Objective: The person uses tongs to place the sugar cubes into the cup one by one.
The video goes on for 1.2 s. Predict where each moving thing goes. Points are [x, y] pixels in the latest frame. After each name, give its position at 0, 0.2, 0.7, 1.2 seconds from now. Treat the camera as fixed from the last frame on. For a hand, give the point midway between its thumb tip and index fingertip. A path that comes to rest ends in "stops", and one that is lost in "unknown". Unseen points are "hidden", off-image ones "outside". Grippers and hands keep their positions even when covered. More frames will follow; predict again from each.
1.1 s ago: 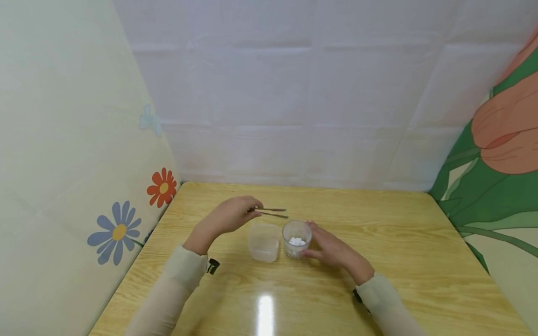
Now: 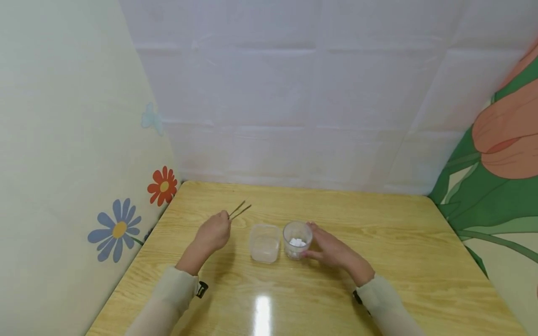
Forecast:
metal tongs: [239, 211] [238, 217] [239, 226] [241, 230]
left hand: [230, 225] [227, 229] [229, 238] [233, 251]

